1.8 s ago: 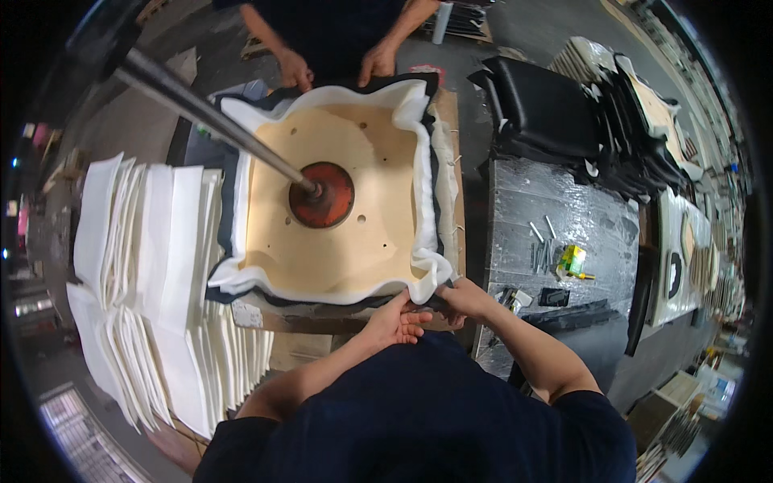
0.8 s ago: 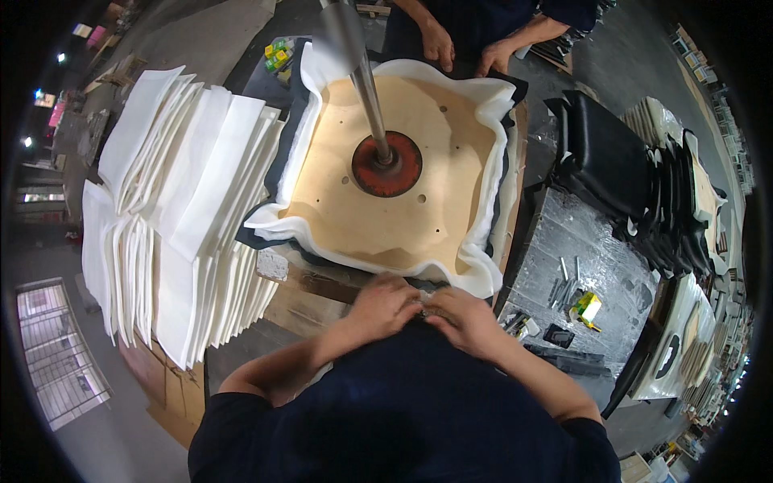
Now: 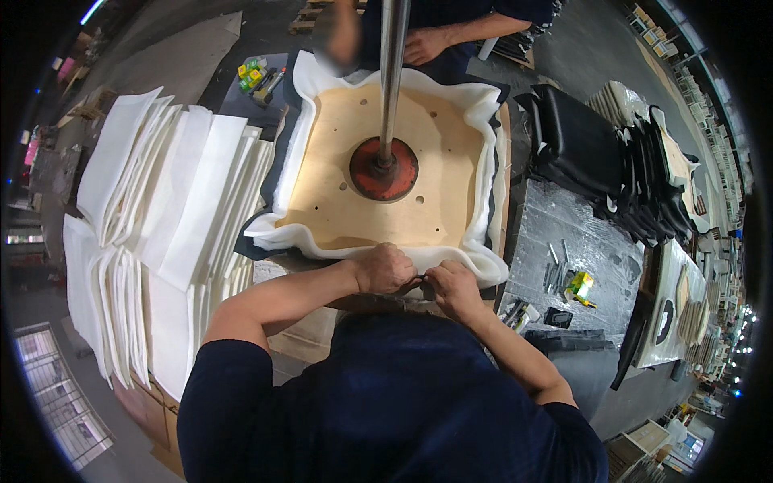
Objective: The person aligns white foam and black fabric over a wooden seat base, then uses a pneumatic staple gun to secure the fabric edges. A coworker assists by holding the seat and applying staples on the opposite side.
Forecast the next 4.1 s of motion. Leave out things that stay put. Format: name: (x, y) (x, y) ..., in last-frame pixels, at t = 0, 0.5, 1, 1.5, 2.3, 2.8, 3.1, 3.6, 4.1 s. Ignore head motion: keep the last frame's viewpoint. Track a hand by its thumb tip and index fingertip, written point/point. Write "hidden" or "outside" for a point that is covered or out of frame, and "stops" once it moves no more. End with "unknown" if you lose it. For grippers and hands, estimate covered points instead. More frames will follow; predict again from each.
pneumatic staple gun: (519, 316) (519, 316) (519, 316) (519, 316) (519, 316) (519, 316) (508, 318) (515, 320) (488, 364)
wooden seat with white foam and black fabric: (384, 175) (380, 178) (381, 175) (378, 175) (384, 177) (406, 184) (389, 178) stops
left hand: (418, 285)/(403, 279) (356, 285)/(350, 272) (367, 276)/(359, 269) (306, 248)/(303, 242) (261, 235)/(257, 231) (372, 295)/(382, 278) (366, 287)/(364, 278) (367, 288)/(369, 279) (406, 277)/(401, 266)
right hand: (430, 281)/(429, 276) (387, 291)/(387, 276) (395, 286)/(390, 273) (348, 275)/(344, 266) (392, 290)/(394, 279) (540, 317)/(542, 316) (505, 325)/(514, 327) (513, 320)/(528, 319) (483, 359)/(495, 354)

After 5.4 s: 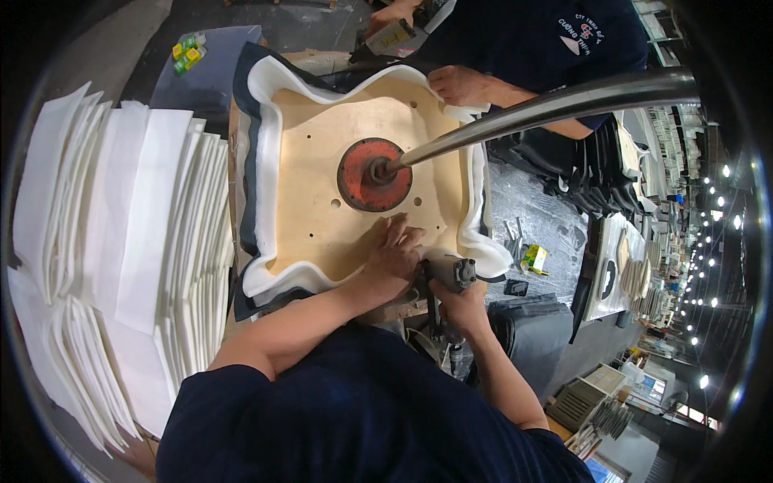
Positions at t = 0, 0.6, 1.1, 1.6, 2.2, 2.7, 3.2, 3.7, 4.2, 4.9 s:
pneumatic staple gun: (448, 277) (451, 275) (451, 277) (451, 268) (445, 267) (418, 306) (379, 299) (407, 313) (449, 282) (443, 274)
left hand: (415, 267)/(416, 256) (414, 264)/(414, 258) (419, 263)/(414, 262) (345, 301)/(343, 288) (335, 288)/(330, 278) (347, 277)/(338, 276) (351, 277)/(343, 276) (363, 280)/(361, 268) (412, 273)/(410, 252) (408, 270)/(412, 253)
right hand: (432, 282)/(437, 278) (435, 282)/(439, 279) (432, 275)/(438, 266) (428, 273)/(432, 272) (427, 274)/(436, 267) (395, 317)/(404, 292) (358, 305)/(378, 276) (389, 313)/(403, 289) (432, 282)/(436, 274) (427, 280)/(435, 263)

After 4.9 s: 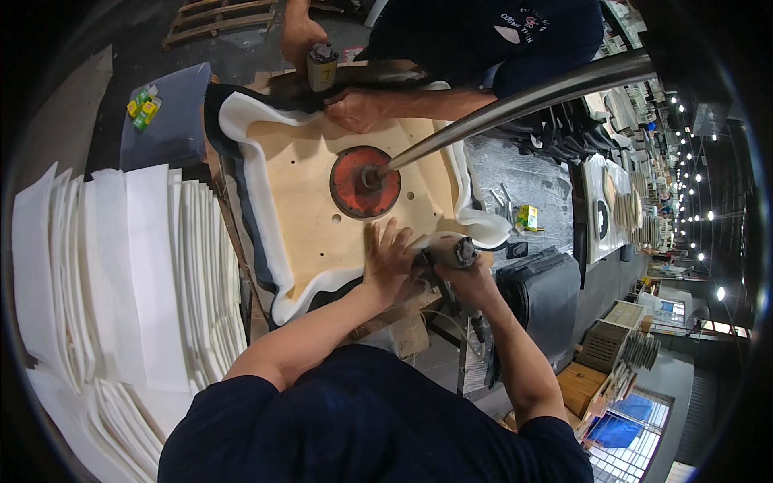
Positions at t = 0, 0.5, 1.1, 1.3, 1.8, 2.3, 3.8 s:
pneumatic staple gun: (451, 257) (449, 262) (442, 267) (450, 274) (437, 277) (436, 274) (418, 282)
left hand: (416, 262)/(416, 245) (414, 266)/(409, 255) (406, 272)/(395, 259) (398, 283)/(387, 266) (403, 271)/(397, 265) (396, 277)/(384, 265) (377, 275)/(378, 260)
right hand: (437, 267)/(440, 249) (432, 275)/(438, 260) (426, 279)/(432, 258) (434, 284)/(442, 254) (424, 288)/(428, 258) (422, 286)/(426, 260) (400, 292)/(407, 259)

